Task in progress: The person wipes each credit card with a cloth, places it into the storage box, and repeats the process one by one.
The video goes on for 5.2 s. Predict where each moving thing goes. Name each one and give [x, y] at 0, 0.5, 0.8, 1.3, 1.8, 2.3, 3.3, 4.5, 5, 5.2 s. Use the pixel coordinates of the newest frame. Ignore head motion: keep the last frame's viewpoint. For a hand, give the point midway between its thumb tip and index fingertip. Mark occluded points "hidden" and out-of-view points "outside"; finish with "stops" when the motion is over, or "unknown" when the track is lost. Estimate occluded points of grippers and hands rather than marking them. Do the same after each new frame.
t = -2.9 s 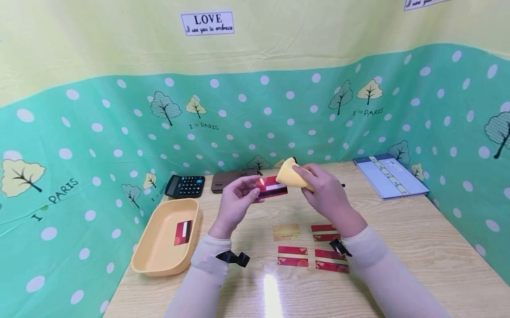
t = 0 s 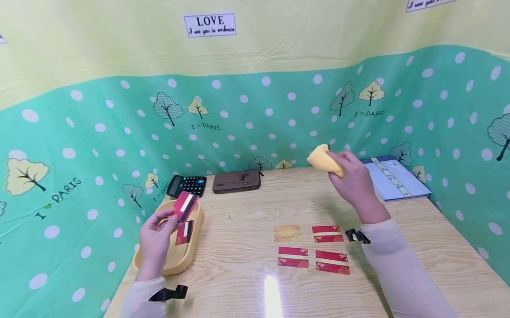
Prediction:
red credit card: [185, 206] [173, 216] [175, 219] [180, 221] [182, 226] [183, 235] stops
left hand: [171, 213] [161, 222] [161, 224] [165, 224] [170, 225] [169, 225] [194, 215] [266, 219] [278, 228] [278, 231]

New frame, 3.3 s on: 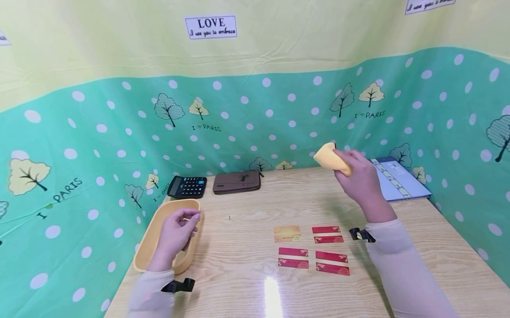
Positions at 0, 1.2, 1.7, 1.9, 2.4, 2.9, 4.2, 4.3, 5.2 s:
yellow cloth: [331, 158] [329, 159] [329, 159] [329, 159] [329, 159] [328, 159] [326, 161] [324, 161] [305, 162]
gold credit card: [288, 234] [288, 234] [288, 234] [287, 231] [287, 231] [286, 232] [278, 218] [278, 216] [261, 185]
left hand: [195, 215] [266, 219] [278, 228] [278, 231] [277, 234] [277, 236] [268, 217] [267, 213] [247, 184]
right hand: [336, 159] [334, 159] [334, 160] [334, 159] [334, 159] [332, 160] [330, 161] [329, 162] [310, 162]

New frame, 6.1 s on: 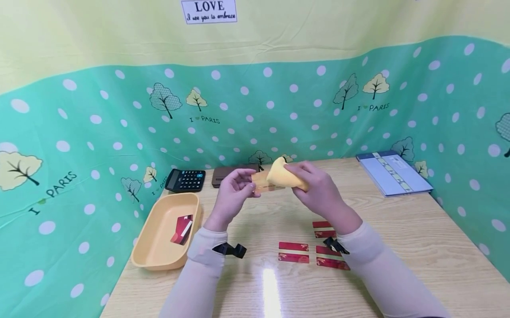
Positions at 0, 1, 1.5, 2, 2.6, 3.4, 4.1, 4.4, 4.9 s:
yellow cloth: [283, 175] [275, 179] [278, 177] [294, 167] [302, 161] [303, 161] [295, 166] [285, 174] [275, 181]
right hand: [287, 177] [281, 180] [283, 179] [298, 168] [308, 162] [309, 162] [299, 168] [291, 175] [281, 185]

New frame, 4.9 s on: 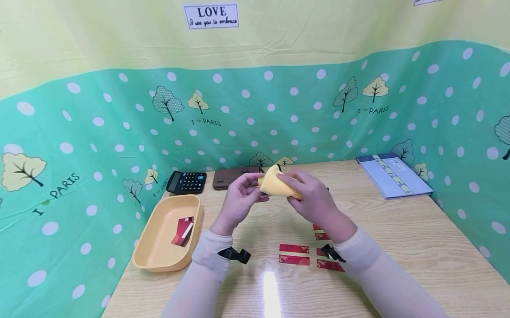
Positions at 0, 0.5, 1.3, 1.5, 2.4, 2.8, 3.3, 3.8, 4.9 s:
yellow cloth: [276, 183] [280, 180] [278, 181] [282, 178] [301, 166] [310, 161] [321, 155] [330, 152] [332, 152]
gold credit card: [261, 185] [261, 181] [261, 182] [265, 185] [264, 178] [258, 178] [239, 178] [208, 182] [174, 212]
left hand: [260, 183] [256, 180] [258, 181] [260, 183] [247, 178] [241, 179] [225, 182] [194, 188] [160, 216]
right hand: [282, 186] [285, 183] [284, 184] [286, 180] [307, 167] [316, 162] [327, 156] [337, 154] [338, 153]

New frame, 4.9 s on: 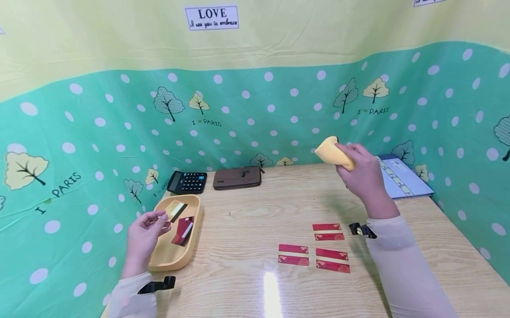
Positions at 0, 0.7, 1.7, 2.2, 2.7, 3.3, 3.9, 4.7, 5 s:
yellow cloth: [331, 153] [331, 153] [340, 150] [345, 149] stops
gold credit card: [175, 211] [177, 219] [184, 236] stops
red credit card: [293, 255] [293, 255] [293, 255] [293, 255] [293, 255] [293, 255] [294, 255] [291, 252] [284, 237]
left hand: [161, 215] [164, 217] [193, 208] [225, 212] [257, 224] [281, 252] [283, 258] [279, 254] [275, 243]
right hand: [338, 154] [337, 154] [345, 151] [349, 151] stops

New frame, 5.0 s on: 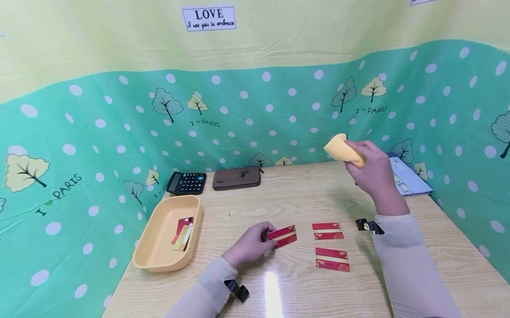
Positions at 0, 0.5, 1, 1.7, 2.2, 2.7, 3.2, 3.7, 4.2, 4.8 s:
yellow cloth: [342, 150] [337, 150] [319, 157] [300, 164] [286, 174] [283, 178] [279, 180] [284, 175] [289, 173] [305, 162]
red credit card: [282, 237] [270, 215] [255, 184] [262, 180] [269, 184] [267, 184] [265, 188] [269, 185] [268, 184] [266, 181]
left hand: [274, 242] [259, 212] [241, 182] [247, 178] [255, 181] [256, 181] [259, 183] [257, 182] [253, 180] [250, 180]
right hand: [346, 150] [341, 152] [324, 157] [303, 165] [290, 176] [287, 180] [283, 183] [288, 177] [293, 174] [309, 163]

